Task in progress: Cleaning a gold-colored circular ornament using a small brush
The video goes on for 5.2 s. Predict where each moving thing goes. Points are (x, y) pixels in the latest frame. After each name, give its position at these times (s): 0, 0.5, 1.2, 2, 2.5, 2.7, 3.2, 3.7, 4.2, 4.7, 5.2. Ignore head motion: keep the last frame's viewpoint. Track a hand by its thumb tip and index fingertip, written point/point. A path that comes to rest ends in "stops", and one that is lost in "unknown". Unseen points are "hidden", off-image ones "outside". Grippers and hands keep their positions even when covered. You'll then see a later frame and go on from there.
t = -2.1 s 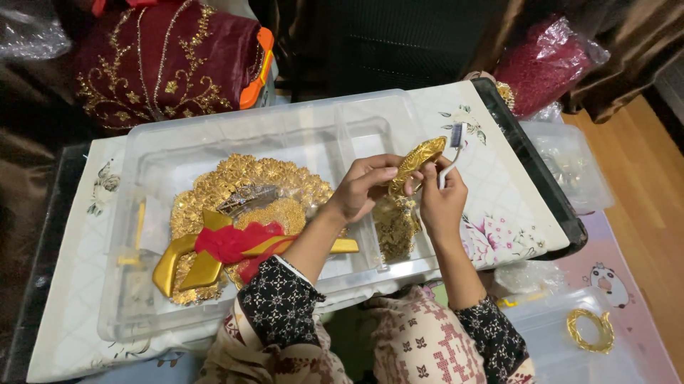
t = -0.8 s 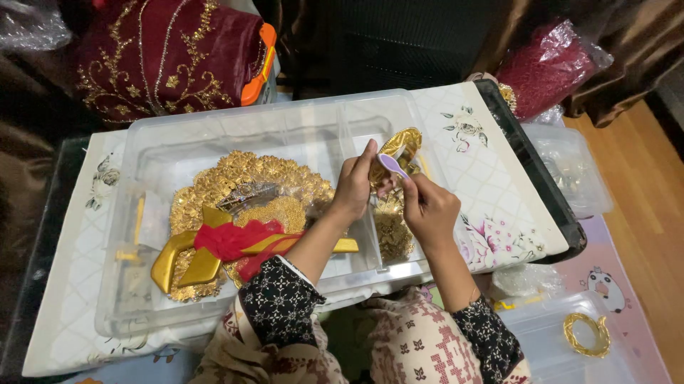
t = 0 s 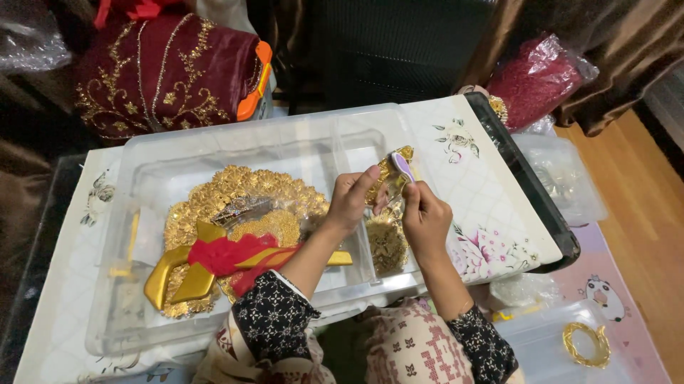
gold dragon bangle: (391, 179) (387, 172) (400, 185) (390, 182) (385, 179) (384, 181) (380, 180) (378, 181) (377, 180) (380, 186) (376, 179)
purple and white toothbrush: (410, 179) (453, 179) (448, 180) (420, 174) (417, 172) (398, 186) (405, 179) (399, 182) (406, 175) (409, 176) (419, 175)
left hand: (375, 167)/(379, 204) (356, 164)/(371, 202) (380, 176)/(402, 161) (368, 174)/(390, 153) (367, 176)/(391, 143) (362, 179)/(386, 144) (359, 173)/(383, 142) (361, 177)/(379, 140) (357, 182)/(383, 141) (363, 189)/(388, 144) (357, 185)/(385, 139)
right hand: (407, 182)/(400, 199) (419, 172)/(435, 159) (428, 177)/(428, 165) (419, 179)/(416, 177) (416, 175)/(415, 179) (394, 189)/(397, 187) (403, 182)/(401, 185) (396, 187)/(401, 180) (408, 185)/(401, 190) (408, 184)/(403, 192) (419, 184)/(408, 190)

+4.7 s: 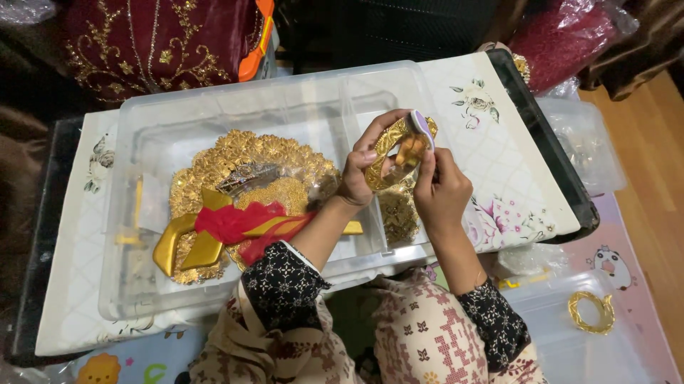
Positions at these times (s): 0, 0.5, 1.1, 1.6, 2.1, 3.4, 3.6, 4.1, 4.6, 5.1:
gold dragon bangle: (398, 153) (394, 145) (397, 147) (406, 149) (403, 152) (395, 147) (392, 146) (413, 146) (413, 144) (400, 158)
purple and white toothbrush: (430, 142) (442, 140) (434, 149) (453, 151) (446, 147) (439, 143) (438, 141) (457, 158) (454, 150) (454, 152)
left hand: (379, 156)/(409, 104) (373, 151)/(406, 98) (374, 153)/(407, 101) (386, 150)/(423, 110) (391, 146)/(413, 116) (362, 145)/(391, 125) (358, 137)/(394, 121) (416, 171)/(412, 106) (425, 160)/(408, 106) (358, 110)/(402, 113)
right hand: (429, 150)/(422, 159) (442, 151)/(429, 157) (431, 156)/(422, 162) (438, 149)/(440, 138) (429, 146)/(455, 122) (441, 146)/(430, 161) (433, 146)/(430, 158) (439, 152)/(434, 144) (430, 157)/(442, 135) (421, 167)/(430, 137)

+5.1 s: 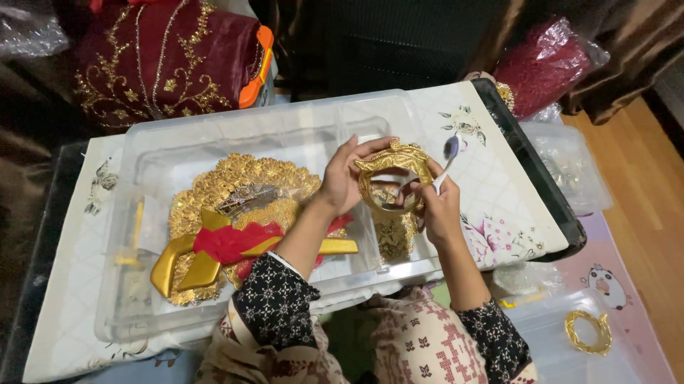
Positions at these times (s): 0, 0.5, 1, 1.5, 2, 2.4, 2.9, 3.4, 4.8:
gold dragon bangle: (393, 178) (390, 179) (383, 169) (383, 168) (381, 170) (364, 160) (403, 166) (396, 179) (384, 168)
purple and white toothbrush: (444, 173) (435, 169) (409, 165) (415, 163) (420, 165) (415, 177) (456, 167) (431, 168) (402, 179)
left hand: (353, 135)/(394, 137) (356, 142)/(383, 143) (344, 141)/(369, 135) (344, 143)/(368, 135) (346, 144)/(366, 135) (312, 145)/(332, 126) (361, 141)/(388, 125) (371, 139)/(418, 159) (341, 150)/(381, 154)
right hand: (413, 186)/(421, 159) (412, 170)/(424, 150) (407, 170)/(409, 180) (418, 168)/(414, 182) (416, 170)/(413, 183) (398, 176)/(401, 188) (436, 166)/(437, 155) (413, 172)/(441, 147) (398, 180)/(399, 187)

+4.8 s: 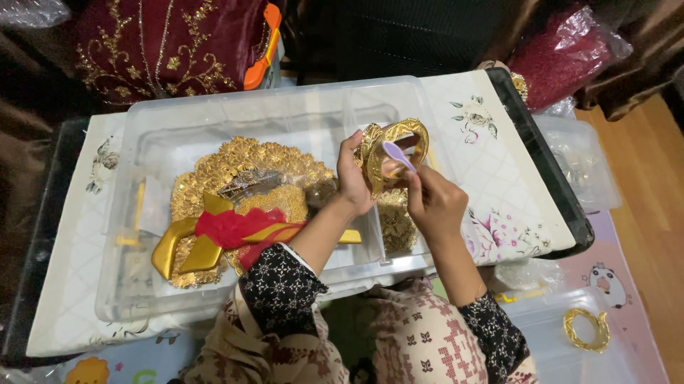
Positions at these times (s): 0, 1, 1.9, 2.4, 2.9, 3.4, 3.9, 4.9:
gold dragon bangle: (392, 156) (390, 149) (394, 149) (392, 153) (392, 149) (387, 148) (393, 150) (420, 160)
purple and white toothbrush: (410, 167) (409, 165) (427, 151) (422, 155) (438, 145) (422, 151) (442, 143) (473, 150)
left hand: (349, 134)/(389, 141) (351, 129)/(393, 135) (347, 132)/(389, 127) (349, 129)/(393, 123) (346, 119)/(402, 117) (341, 126)/(389, 126) (349, 127)/(396, 123) (397, 144)/(417, 148)
right hand: (407, 169)/(407, 175) (405, 167)/(406, 174) (427, 156)/(420, 166) (418, 160)/(413, 172) (435, 155)/(424, 171) (423, 157)/(413, 173) (438, 152)/(430, 168) (449, 149)/(455, 141)

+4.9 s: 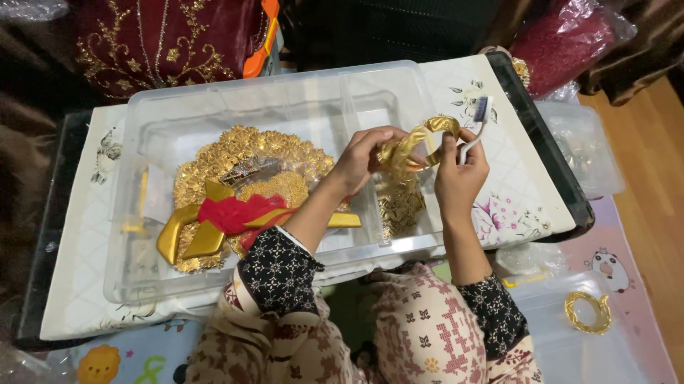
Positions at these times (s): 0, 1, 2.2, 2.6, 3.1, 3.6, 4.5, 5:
gold dragon bangle: (420, 146) (403, 142) (395, 138) (396, 139) (393, 141) (397, 137) (407, 129) (405, 143)
purple and white toothbrush: (473, 135) (437, 132) (415, 142) (444, 144) (422, 140) (401, 146) (455, 150) (434, 144)
left hand: (396, 130)/(417, 134) (378, 125)/(391, 147) (363, 121)/(380, 142) (363, 123)/(379, 148) (367, 113)/(375, 155) (364, 117)/(379, 150) (366, 119)/(381, 127) (380, 122)/(398, 121)
right hand: (449, 135)/(455, 127) (434, 138)/(431, 152) (411, 147)/(409, 156) (421, 147)/(425, 135) (424, 146)/(420, 152) (398, 148)/(410, 160) (435, 140)/(442, 131) (415, 141)/(450, 111)

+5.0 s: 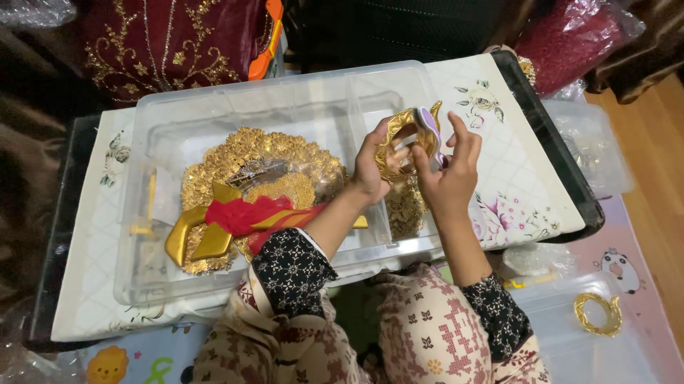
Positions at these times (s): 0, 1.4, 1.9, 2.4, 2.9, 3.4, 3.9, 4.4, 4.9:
gold dragon bangle: (407, 143) (396, 138) (421, 150) (426, 146) (407, 145) (406, 145) (409, 141) (408, 133) (405, 134)
purple and white toothbrush: (436, 144) (440, 131) (455, 152) (484, 152) (454, 138) (421, 145) (440, 149) (437, 133) (436, 133)
left hand: (382, 123)/(400, 121) (360, 123)/(384, 107) (436, 187)/(432, 138) (397, 122)/(399, 109) (375, 113)/(388, 116) (386, 121)/(396, 109) (413, 130)/(403, 106) stops
right hand: (417, 141)/(452, 111) (439, 137)/(428, 150) (428, 151)/(423, 158) (475, 140)/(439, 152) (453, 140)/(428, 146) (418, 149)/(424, 170) (439, 154)/(431, 163) (437, 149)/(436, 137) (435, 147)/(431, 137)

